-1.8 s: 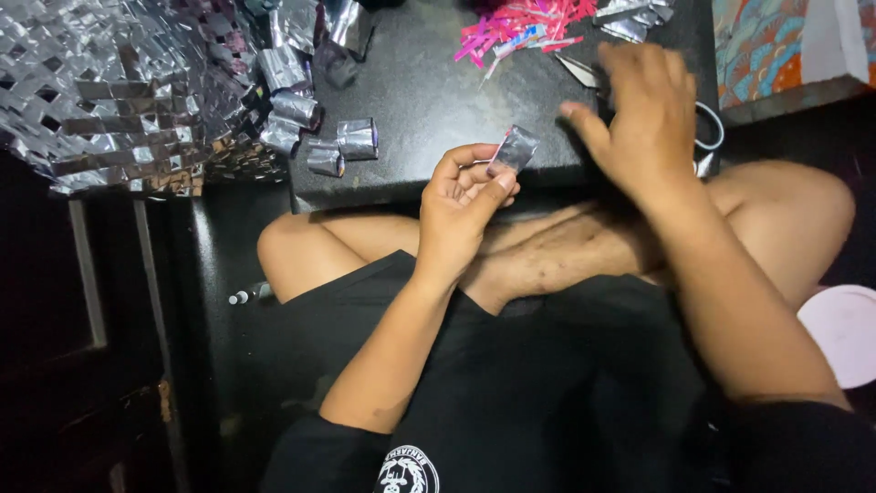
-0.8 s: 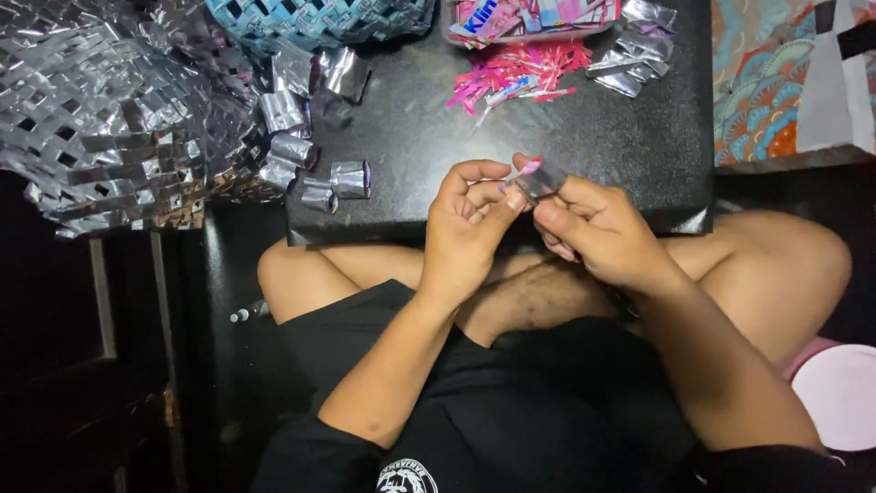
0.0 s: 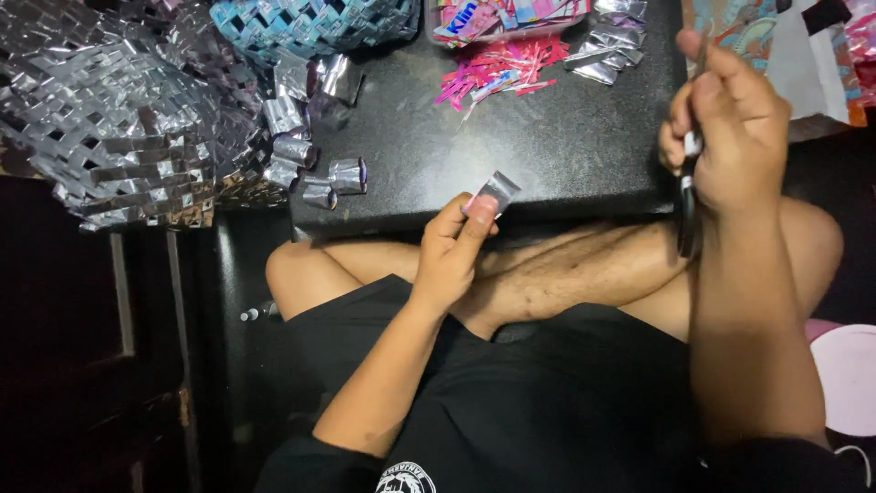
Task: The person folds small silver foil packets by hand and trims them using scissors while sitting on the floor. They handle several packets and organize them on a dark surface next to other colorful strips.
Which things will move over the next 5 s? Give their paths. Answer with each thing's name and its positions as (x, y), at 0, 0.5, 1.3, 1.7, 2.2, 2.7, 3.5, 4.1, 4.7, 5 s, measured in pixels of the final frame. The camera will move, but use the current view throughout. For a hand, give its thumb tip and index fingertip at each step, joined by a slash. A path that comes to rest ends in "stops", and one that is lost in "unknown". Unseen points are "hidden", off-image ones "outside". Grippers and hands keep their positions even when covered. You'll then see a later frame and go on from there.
scissors with grey and black handles: (690, 162) (584, 218) (584, 209) (575, 212) (574, 213) (573, 216) (561, 228) (570, 229) (579, 230) (584, 225)
small silver foil packet: (494, 196) (516, 210) (522, 198) (517, 199) (513, 201) (516, 206) (503, 217) (510, 224) (500, 239) (503, 227)
left hand: (487, 213)/(498, 217) (489, 203)/(504, 247) (503, 206)/(492, 181) (510, 210)/(507, 185) (507, 209)/(506, 196) (505, 207)/(508, 209) (506, 225)/(485, 219) (505, 238)/(505, 233) (484, 254)/(472, 255) (486, 238)/(483, 221)
right hand: (704, 77)/(683, 41) (521, 223)/(523, 195) (521, 209)/(528, 182) (519, 206)/(521, 193) (521, 207)/(524, 205) (526, 206)/(528, 210) (515, 219)/(515, 222) (517, 228)/(520, 235) (519, 239)/(521, 222) (525, 217)/(527, 198)

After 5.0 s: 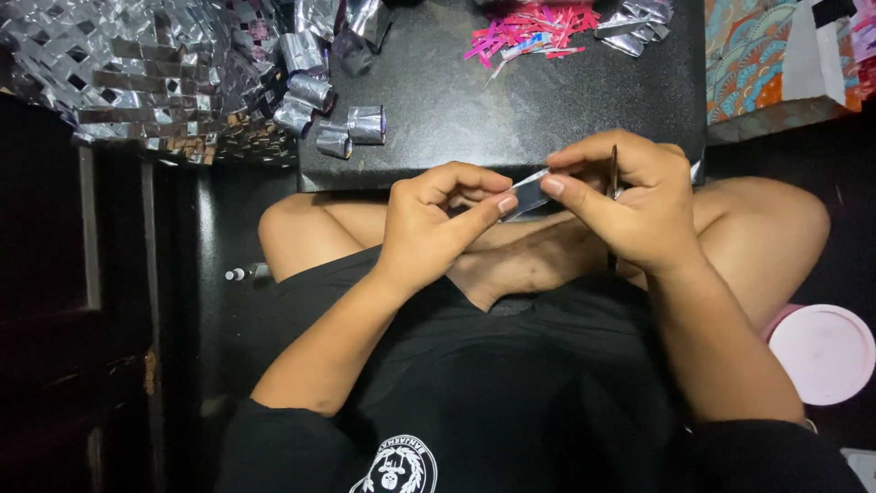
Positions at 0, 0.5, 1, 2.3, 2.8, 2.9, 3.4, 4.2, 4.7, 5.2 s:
scissors with grey and black handles: (615, 194) (566, 267) (558, 258) (616, 130) stops
small silver foil packet: (527, 194) (528, 189) (523, 192) (506, 187) (509, 180) (510, 181) (514, 184) (520, 192) (517, 189) (516, 185)
left hand: (509, 205)/(507, 186) (506, 203)/(492, 175) (510, 201)/(507, 215) (496, 205)/(494, 191) (502, 186)/(487, 155) (496, 187)/(493, 164) (483, 192)/(501, 184) (502, 206)/(502, 194) (510, 201)/(497, 203) (509, 193)/(492, 193)
right hand: (550, 185)/(555, 165) (530, 211)/(501, 169) (526, 201)/(497, 195) (575, 99)/(571, 63) (531, 184)/(532, 158) (529, 182)/(529, 157) (545, 190)/(535, 180) (535, 199)/(540, 195) (531, 204)/(544, 195) (533, 196)/(557, 194)

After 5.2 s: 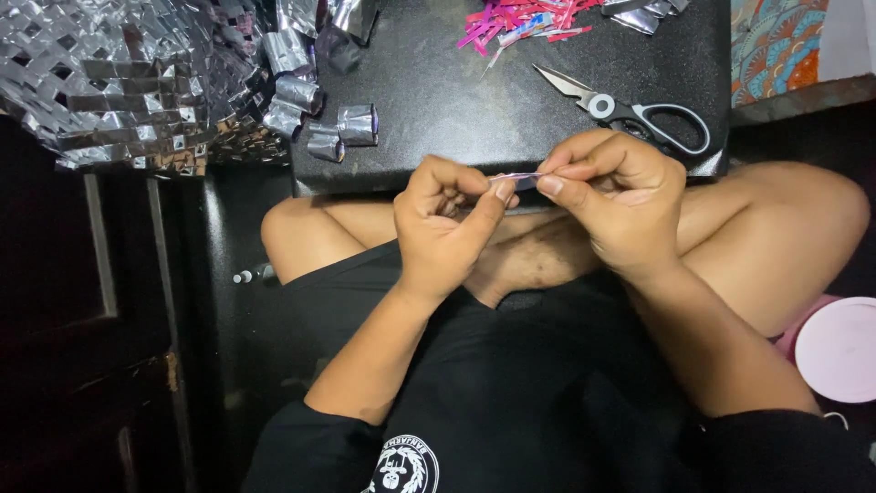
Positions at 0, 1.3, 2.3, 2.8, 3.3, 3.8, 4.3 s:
small silver foil packet: (517, 179) (532, 167) (530, 174) (527, 170) (527, 171) (519, 165) (510, 137)
left hand: (509, 189)/(491, 189) (526, 182)/(519, 163) (519, 180)/(517, 165) (518, 174)/(511, 170) (512, 172)/(508, 167) (501, 171)/(507, 167) (494, 158)/(496, 164)
right hand: (537, 189)/(562, 186) (541, 156)/(553, 164) (539, 183)/(539, 170) (531, 172)/(540, 173) (550, 166)/(571, 170) (539, 151)/(548, 158) (535, 107)/(548, 63)

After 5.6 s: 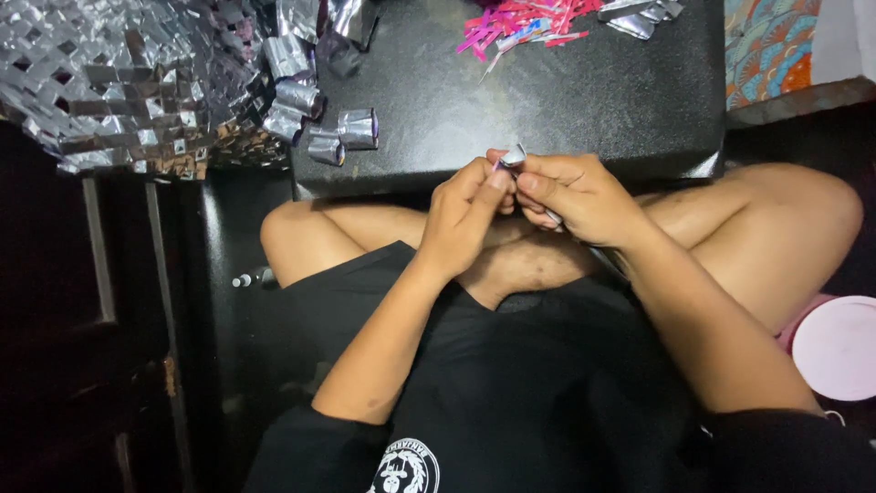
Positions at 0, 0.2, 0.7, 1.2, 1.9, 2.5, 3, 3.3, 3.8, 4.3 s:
scissors with grey and black handles: (572, 233) (574, 235) (604, 183) (639, 122) stops
small silver foil packet: (512, 160) (515, 157) (505, 190) (505, 188) (513, 199) (503, 201) (517, 213) (520, 264) (519, 274) (530, 256)
left hand: (505, 173)/(512, 197) (502, 167)/(510, 201) (486, 202)/(495, 236) (517, 222)/(492, 223) (491, 201)/(495, 180) (494, 195)/(494, 185) (501, 208)/(503, 210) (505, 245)/(488, 267) (491, 288)/(489, 282) (514, 285)/(513, 277)
right hand: (530, 177)/(503, 174) (529, 171)/(498, 161) (652, 61)/(645, 8) (568, 143)/(541, 130) (530, 184)/(526, 180) (523, 189)/(514, 194) (531, 194)/(535, 212) (532, 237)/(559, 263) (533, 285)/(548, 274) (530, 251)/(546, 237)

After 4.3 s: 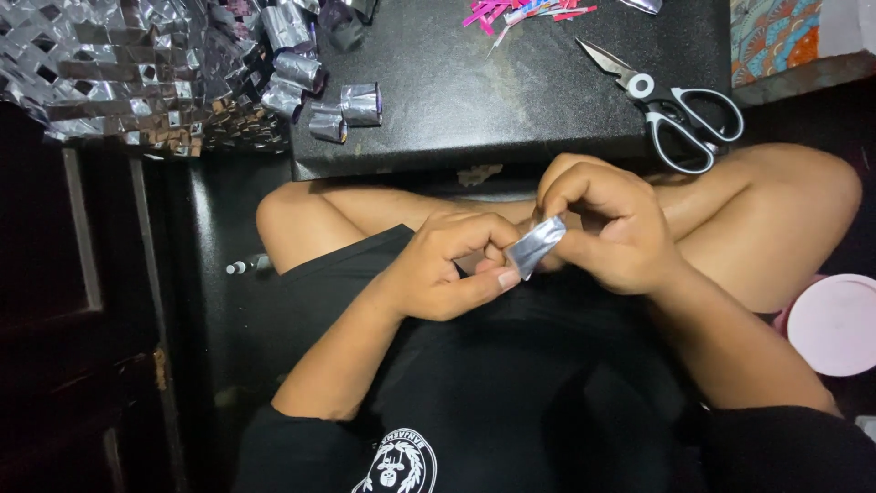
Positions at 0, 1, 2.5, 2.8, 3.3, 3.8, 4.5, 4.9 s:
small silver foil packet: (535, 246) (520, 220) (533, 181) (524, 244) (511, 220) (524, 199) (535, 196) (549, 219)
left hand: (520, 277)/(518, 268) (497, 207)/(497, 228) (514, 200)/(516, 188) (503, 240)/(495, 250) (491, 242)/(482, 222) (516, 235)/(501, 218) (539, 226)/(534, 223) (540, 254)/(548, 250)
right hand: (535, 241)/(551, 226) (521, 213)/(533, 225) (549, 171)/(546, 180) (543, 223)/(548, 243) (561, 210)/(532, 220) (534, 214)/(535, 173) (540, 196)/(536, 172) (554, 200)/(560, 182)

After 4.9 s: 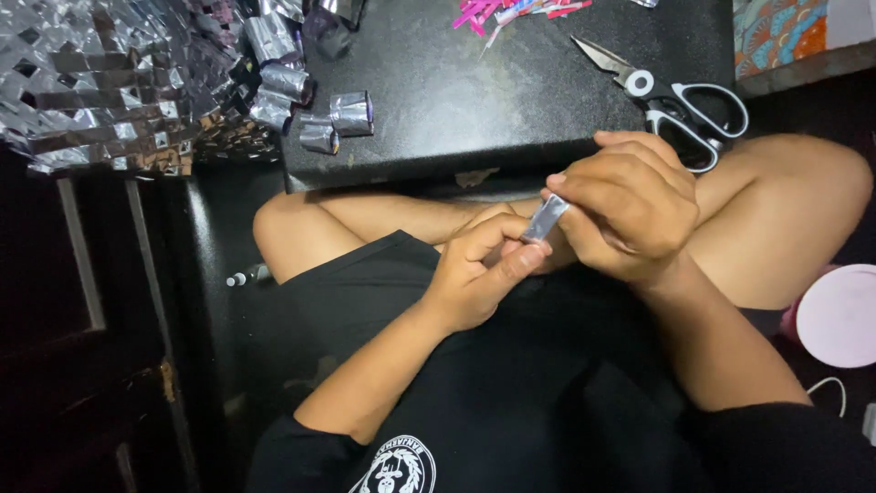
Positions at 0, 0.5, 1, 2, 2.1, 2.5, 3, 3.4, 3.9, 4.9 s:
small silver foil packet: (545, 219) (567, 215) (574, 218) (541, 196) (523, 194) (533, 188) (538, 171) (546, 162) hidden hidden
left hand: (537, 255)/(544, 250) (556, 259)/(554, 237) (564, 239)/(549, 223) (522, 214)/(492, 197) (520, 206)/(486, 188) (528, 203)/(516, 184) (533, 191)/(523, 159) (537, 181)/(524, 132) (518, 161)/(499, 88) (377, 115)/(354, 74)
right hand: (550, 199)/(555, 181) (571, 198)/(586, 192) (580, 195)/(598, 188) (554, 203)/(536, 174) (536, 204)/(541, 175) (544, 186)/(550, 175) (565, 159)/(554, 142) (564, 167)/(571, 143) unknown

